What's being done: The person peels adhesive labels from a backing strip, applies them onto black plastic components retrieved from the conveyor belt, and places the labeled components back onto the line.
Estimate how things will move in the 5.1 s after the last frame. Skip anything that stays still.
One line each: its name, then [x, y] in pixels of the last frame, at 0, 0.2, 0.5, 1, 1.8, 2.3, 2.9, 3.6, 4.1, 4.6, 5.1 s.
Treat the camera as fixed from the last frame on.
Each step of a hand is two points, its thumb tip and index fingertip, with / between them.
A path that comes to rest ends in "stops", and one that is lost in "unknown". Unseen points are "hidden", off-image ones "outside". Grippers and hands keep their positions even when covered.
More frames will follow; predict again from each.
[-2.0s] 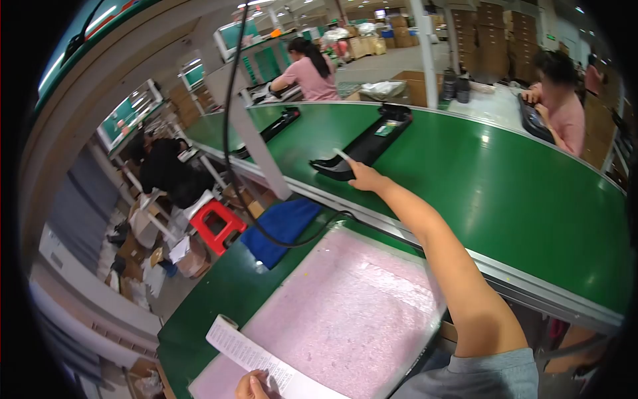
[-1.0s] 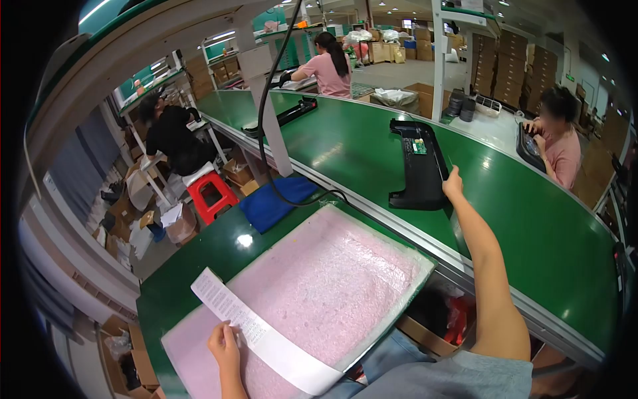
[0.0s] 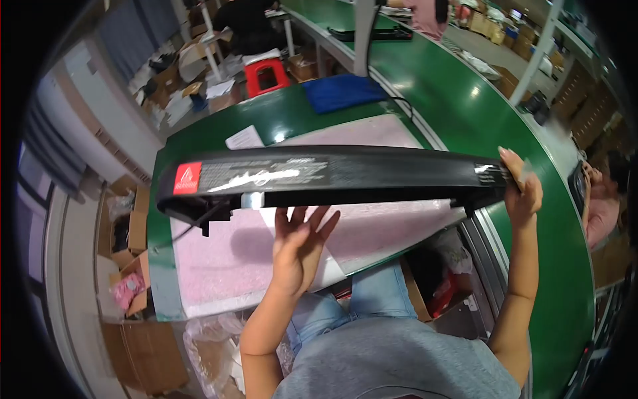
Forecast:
black plastic housing: [339, 175] [303, 187] [298, 208] [275, 223] [279, 216] [278, 215] [287, 210] [301, 202] [299, 199] [285, 204] [463, 95]
white serial number label: [528, 168] [459, 136] [442, 127] [381, 198] [304, 222] [303, 221] [307, 222] [307, 221] [301, 221] [307, 214] hidden
left hand: [309, 229]/[294, 189] [274, 228]/[265, 200] [288, 246]/[287, 223] [281, 244]/[289, 223] [286, 250]/[294, 220] [285, 241]/[293, 218] [283, 227]/[286, 214] [282, 228]/[282, 217] [243, 241]/[267, 212] [236, 245]/[257, 210] [375, 299]/[379, 271]
right hand: [513, 180]/[510, 154] [470, 146]/[451, 127] [436, 146]/[440, 137] [417, 207]/[409, 189] [322, 205]/[330, 213] [321, 203]/[329, 212] [324, 206]/[338, 205] [323, 200]/[343, 203] [307, 240]/[284, 208] [406, 167]/[377, 161] [530, 159]/[536, 140]

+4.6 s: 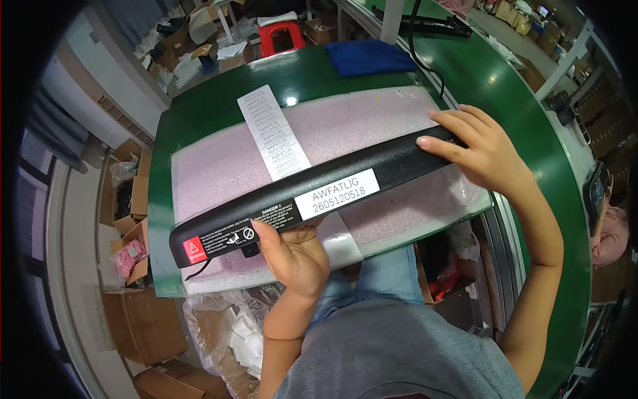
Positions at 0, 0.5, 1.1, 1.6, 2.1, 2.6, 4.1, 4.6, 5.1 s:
black plastic housing: [321, 186] [511, 81] [542, 161] [542, 160] [581, 195] stops
black plastic housing: [406, 13] [406, 13] [406, 13] [406, 13] [406, 13] [406, 13] [406, 13] [467, 49] [493, 74]
white label backing strip: [291, 168] [291, 168] [292, 174] [289, 172] [292, 178] [297, 182] [298, 180] [292, 164] [292, 161]
white serial number label: hidden hidden hidden hidden [296, 164] [294, 166] [429, 99] [450, 38] [504, 83]
left hand: [246, 227]/[274, 184] [415, 305]/[421, 271] [303, 186]/[290, 148] [294, 175]/[292, 160] [295, 171]/[287, 164] [298, 174]/[291, 166] [294, 183]/[290, 169] [275, 154]/[274, 143] [272, 150]/[274, 146]
right hand: [450, 149]/[424, 138] [570, 166]/[578, 148] [551, 196]/[551, 196] [548, 184]/[557, 189] [313, 168]/[312, 155] [304, 169]/[306, 163] [446, 128]/[454, 113] [441, 64]/[455, 51] [502, 89]/[508, 86]

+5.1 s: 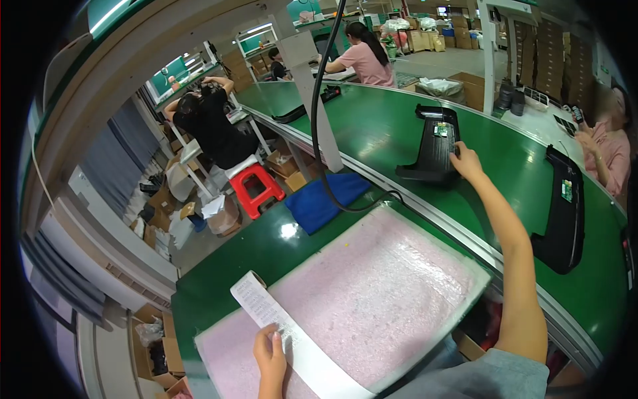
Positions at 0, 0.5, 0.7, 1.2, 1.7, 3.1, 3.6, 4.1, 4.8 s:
black plastic housing: [437, 147] [469, 175] [469, 174] [543, 159] [348, 321] [340, 371] stops
white label backing strip: [294, 341] [298, 350] [297, 351] [296, 377] stops
white serial number label: [451, 146] [500, 155] [504, 166] [509, 185] [517, 248] outside outside stops
left hand: [274, 336]/[275, 330] [270, 337]/[272, 332] [269, 336]/[270, 333] [338, 362]/[334, 343] outside/[299, 382] outside outside outside/[324, 398] outside/[323, 393]
right hand: [452, 154]/[456, 145] [496, 189]/[504, 166] [496, 187]/[507, 172] [598, 228]/[617, 204] [510, 248]/[534, 268] outside [342, 398]/[351, 397] unknown

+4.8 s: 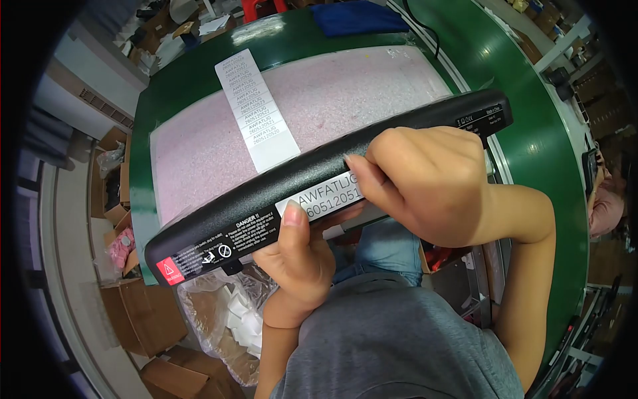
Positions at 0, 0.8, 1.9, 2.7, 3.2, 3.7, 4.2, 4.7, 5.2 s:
black plastic housing: [324, 175] [332, 169] [327, 180] [357, 127] [585, 129] [549, 147] [551, 133] stops
white label backing strip: [273, 150] [273, 150] [273, 150] [273, 150] [276, 151] [275, 148] [272, 144] [272, 140] [277, 132]
white serial number label: [324, 198] [325, 197] [297, 202] [336, 132] hidden hidden hidden hidden hidden
left hand: [294, 209]/[311, 170] [291, 214]/[304, 167] [215, 228]/[289, 180] [299, 239]/[365, 189] [283, 127]/[288, 100] [274, 150]/[262, 115] [268, 134]/[257, 117] [272, 136]/[267, 127] [280, 140]/[274, 126]
right hand: [358, 162]/[389, 167] [357, 159]/[397, 173] [320, 240]/[298, 158] [523, 106]/[525, 82] [571, 200]/[575, 194] [555, 176]/[557, 179] [418, 101]/[415, 83] [280, 128]/[278, 118] [288, 121]/[287, 116]

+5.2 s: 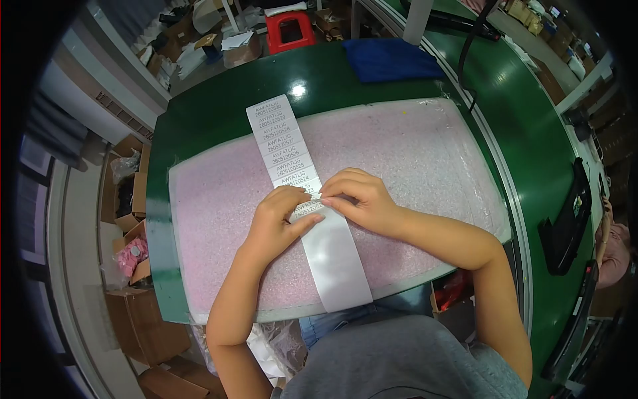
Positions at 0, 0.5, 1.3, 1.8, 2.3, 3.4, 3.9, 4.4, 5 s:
white label backing strip: [314, 209] [311, 209] [303, 197] [313, 194] [310, 191] [313, 205] [311, 204] [312, 207] [327, 219]
white serial number label: [310, 202] [299, 148] [284, 184] [297, 217] [311, 205] [359, 178] [355, 155] stops
left hand: [316, 216]/[309, 200] [274, 181]/[287, 174] [263, 101]/[253, 92] [256, 99]/[246, 91] [256, 103]/[238, 96] [270, 109]/[257, 94] [257, 106]/[253, 99] [255, 106]/[252, 99] [261, 96]/[255, 86]
right hand: [327, 200]/[326, 195] [326, 223]/[318, 172] [333, 251]/[310, 196] [355, 270]/[326, 224] [355, 276]/[335, 228] [379, 177]/[371, 163] [376, 177]/[370, 162] [378, 175]/[371, 171] [379, 171]/[372, 169]

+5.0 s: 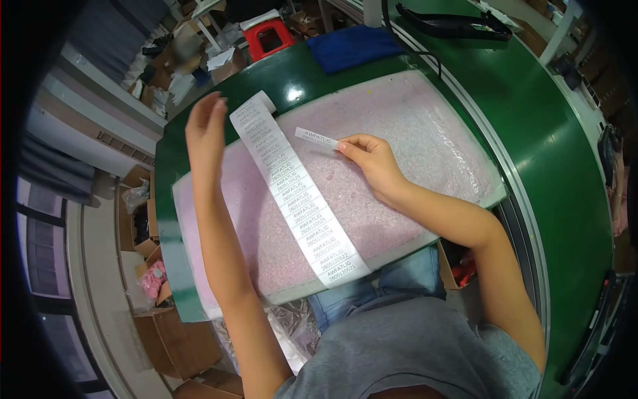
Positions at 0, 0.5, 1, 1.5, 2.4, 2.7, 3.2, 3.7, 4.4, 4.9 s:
black plastic housing: [454, 27] [454, 27] [454, 27] [507, 51] [582, 125] [618, 134] [260, 354] [256, 317] [281, 291] [286, 284]
white label backing strip: [301, 199] [299, 190] [295, 174] [295, 176] [303, 198] [271, 229] stops
white serial number label: [317, 139] [386, 73] [446, 12] [509, 67] hidden hidden [500, 125] [405, 127] [315, 280] [321, 270]
left hand: [224, 106]/[221, 99] [342, 245]/[327, 191] [326, 210]/[299, 168] [323, 205]/[310, 175] [313, 196]/[306, 170] [347, 231]/[332, 179] [270, 279]/[270, 240] [311, 298]/[309, 265] [301, 310]/[294, 275] [302, 305]/[303, 266]
right hand: [341, 147]/[335, 147] [426, 114]/[408, 103] [440, 34]/[452, 23] [514, 76]/[517, 77] [593, 169]/[611, 153] unknown

